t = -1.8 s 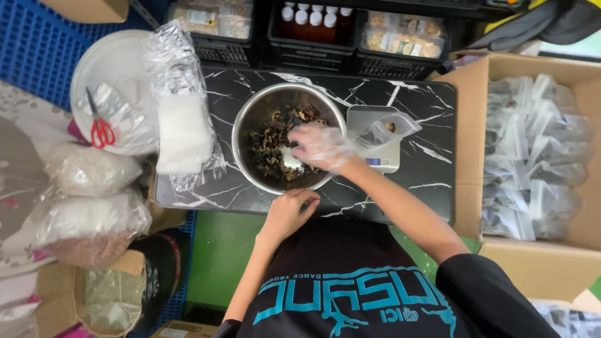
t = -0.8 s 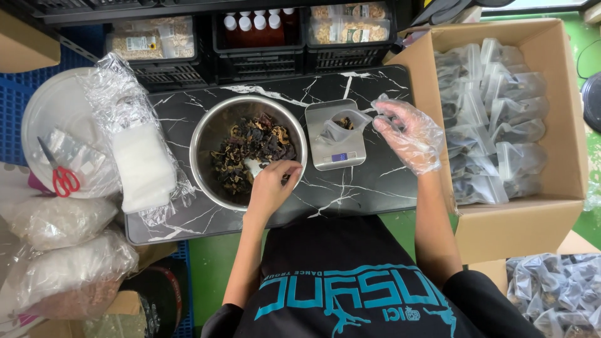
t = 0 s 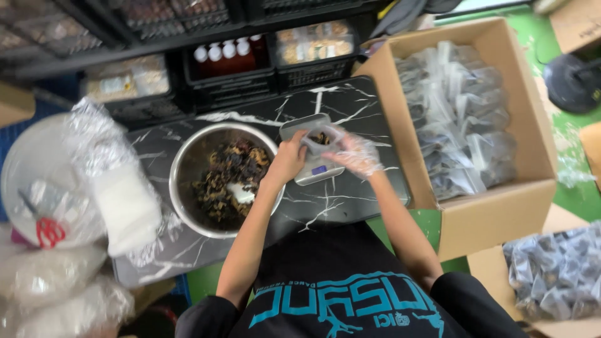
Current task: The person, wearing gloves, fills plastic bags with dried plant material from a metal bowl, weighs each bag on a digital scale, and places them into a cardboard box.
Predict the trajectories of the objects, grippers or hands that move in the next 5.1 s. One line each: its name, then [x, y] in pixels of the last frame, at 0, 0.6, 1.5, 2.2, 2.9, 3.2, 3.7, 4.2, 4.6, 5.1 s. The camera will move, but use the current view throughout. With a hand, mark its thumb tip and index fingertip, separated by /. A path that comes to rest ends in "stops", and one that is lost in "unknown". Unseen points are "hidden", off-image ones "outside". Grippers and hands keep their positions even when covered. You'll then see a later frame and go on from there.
clear zip pouch: [321, 144] [400, 163] [406, 157] [386, 136] [391, 149] [387, 153] [395, 167] [419, 186] [421, 186] [399, 166]
left hand: [304, 152]/[306, 135] [395, 138]/[390, 149] [395, 128]/[390, 143] [363, 109]/[360, 131] [374, 120]/[372, 138] [372, 118]/[378, 131] [387, 129]/[390, 142] [416, 138]/[421, 146] [432, 154]/[429, 157] [399, 128]/[399, 135]
right hand: [321, 153]/[325, 125] [437, 148]/[428, 145] [445, 152]/[426, 160] [421, 143]/[408, 155] [431, 137]/[419, 150] [428, 141]/[424, 144] [428, 143]/[418, 143] [457, 173]/[457, 172] [457, 170]/[444, 172] [437, 143]/[426, 151]

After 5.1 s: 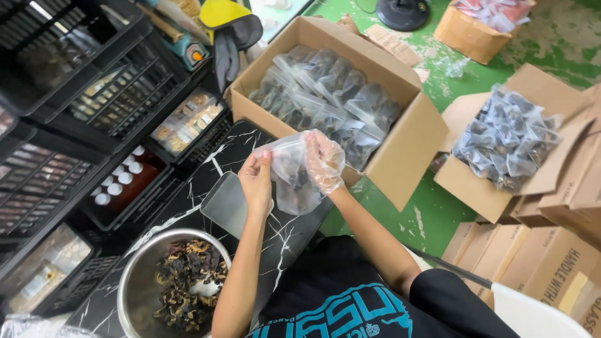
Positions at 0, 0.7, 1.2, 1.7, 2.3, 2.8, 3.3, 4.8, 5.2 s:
clear zip pouch: [292, 174] [238, 182] [229, 179] [224, 209] [224, 212] [253, 171] [354, 99] [345, 126] [345, 126]
left hand: [267, 149]/[274, 153] [216, 180]/[231, 183] [219, 182]/[196, 178] [228, 197]/[220, 179] [234, 190]/[231, 191] [235, 161]/[234, 160] [245, 171]/[240, 164] outside [138, 323]/[137, 323]
right hand: [302, 139]/[302, 149] [256, 140]/[259, 153] [256, 139]/[259, 156] [211, 172]/[204, 161] [231, 194]/[234, 194] [271, 156]/[272, 162] [375, 91]/[380, 90] [172, 247]/[157, 241] outside

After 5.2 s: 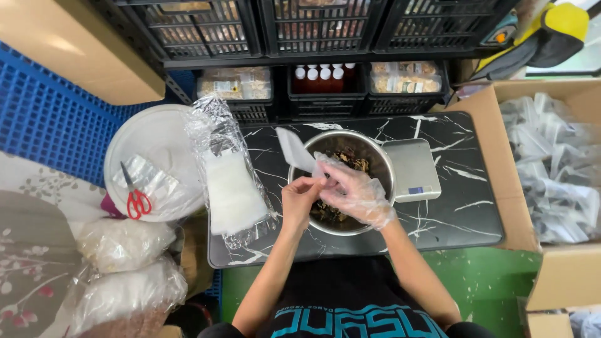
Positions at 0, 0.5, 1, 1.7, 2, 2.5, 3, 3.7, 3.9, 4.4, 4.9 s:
clear zip pouch: [299, 153] [294, 177] [299, 181] [328, 158] [365, 157] [474, 197] [477, 218] [485, 220] [476, 224] [468, 228] [447, 222]
left hand: [331, 178]/[326, 178] [334, 180]/[329, 189] [331, 198]/[330, 200] [348, 188]/[347, 185] [372, 195]/[370, 192] [464, 231]/[479, 214] [459, 192]/[454, 185] [457, 182]/[463, 175] [447, 187]/[450, 184] [440, 196]/[442, 195] [426, 186]/[431, 185]
right hand: [321, 197]/[318, 165] [335, 185]/[333, 184] [336, 194]/[341, 202] [352, 191]/[354, 193] [391, 180]/[386, 182] [474, 223]/[491, 209] [496, 248]/[515, 235] [494, 257]/[505, 240] [485, 264]/[495, 249] [475, 259]/[483, 244] [459, 257]/[469, 241]

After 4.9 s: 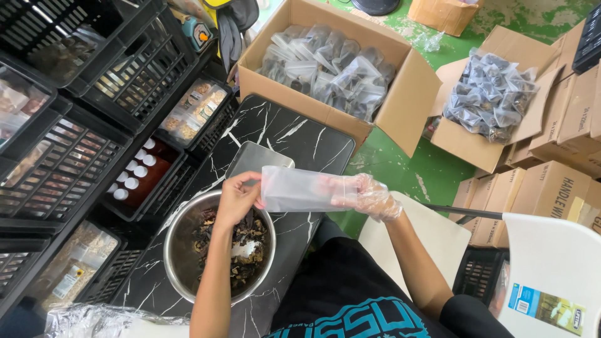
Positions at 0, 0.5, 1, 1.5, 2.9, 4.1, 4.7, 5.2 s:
clear zip pouch: [300, 190] [287, 184] [222, 218] [156, 275] [188, 289] [200, 281] [195, 267] [186, 279]
clump of dried plant material: hidden hidden hidden hidden hidden [198, 217] [187, 222] hidden
left hand: [265, 183]/[268, 178] [242, 183]/[251, 183] [201, 239]/[178, 234] [189, 265]/[126, 269] [208, 281]/[156, 271] [208, 280]/[169, 267] [221, 260]/[159, 256] [205, 292]/[144, 265]
right hand: [327, 203]/[323, 184] [319, 198]/[315, 179] [253, 221]/[252, 206] [182, 227]/[176, 226] [213, 219]/[209, 218] [197, 215]/[193, 210] [190, 216]/[184, 205] [184, 224]/[181, 223]

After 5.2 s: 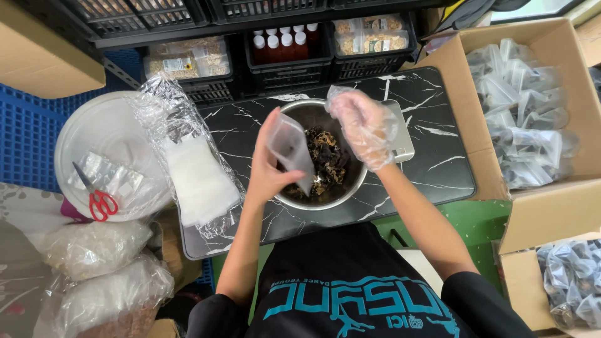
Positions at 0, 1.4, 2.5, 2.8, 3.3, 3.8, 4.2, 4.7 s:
clear zip pouch: [291, 150] [279, 180] [298, 159] [301, 155] [289, 158] [301, 160] [285, 170] [291, 167]
clump of dried plant material: hidden [304, 136] [299, 124] [309, 115] [307, 111] [298, 136] [292, 154] [297, 165]
left hand: [297, 175]/[273, 109] [258, 134]/[310, 152] [288, 131]/[299, 116] [296, 126]/[305, 105] [284, 105]/[312, 119] [308, 103]/[328, 116] [261, 97]/[317, 125] [295, 97]/[302, 119]
right hand: [333, 111]/[328, 108] [304, 132]/[296, 132] [310, 115]/[301, 116] [308, 118]/[293, 92] [303, 122]/[310, 116] [318, 143]/[294, 126] [295, 154]/[299, 157] [312, 157]/[308, 156]

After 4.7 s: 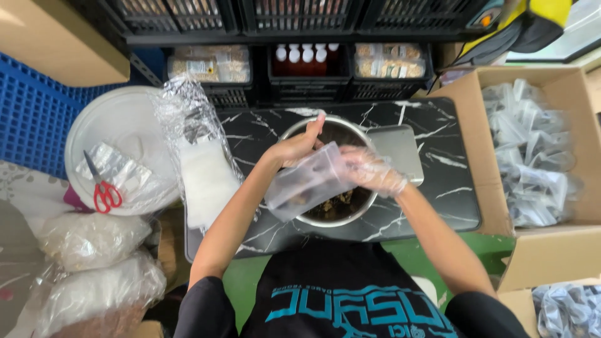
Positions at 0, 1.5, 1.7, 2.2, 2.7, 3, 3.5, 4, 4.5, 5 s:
clear zip pouch: [307, 181] [287, 118] [285, 118] [291, 124] [288, 131] [291, 132] [295, 134] [289, 134] [285, 127] [281, 132]
clump of dried plant material: [315, 180] [296, 123] [293, 121] [304, 135] [312, 134] [304, 137] [310, 137] [311, 143] [312, 152] [325, 158]
left hand: [319, 114]/[321, 135] [277, 125]/[301, 96] [282, 124]/[306, 95] [293, 122]/[296, 117] [291, 128]/[291, 123] [297, 132]/[297, 126] [305, 137]/[303, 130] [284, 126]/[288, 125] [296, 130]/[300, 129] [287, 125]/[290, 128]
right hand: [330, 174]/[325, 172] [313, 128]/[309, 117] [314, 131]/[303, 113] [293, 143]/[290, 124] [323, 149]/[311, 118] [313, 157]/[303, 118] [325, 154]/[317, 125] [320, 143]/[315, 138] [313, 152]/[314, 139] [315, 163]/[317, 144]

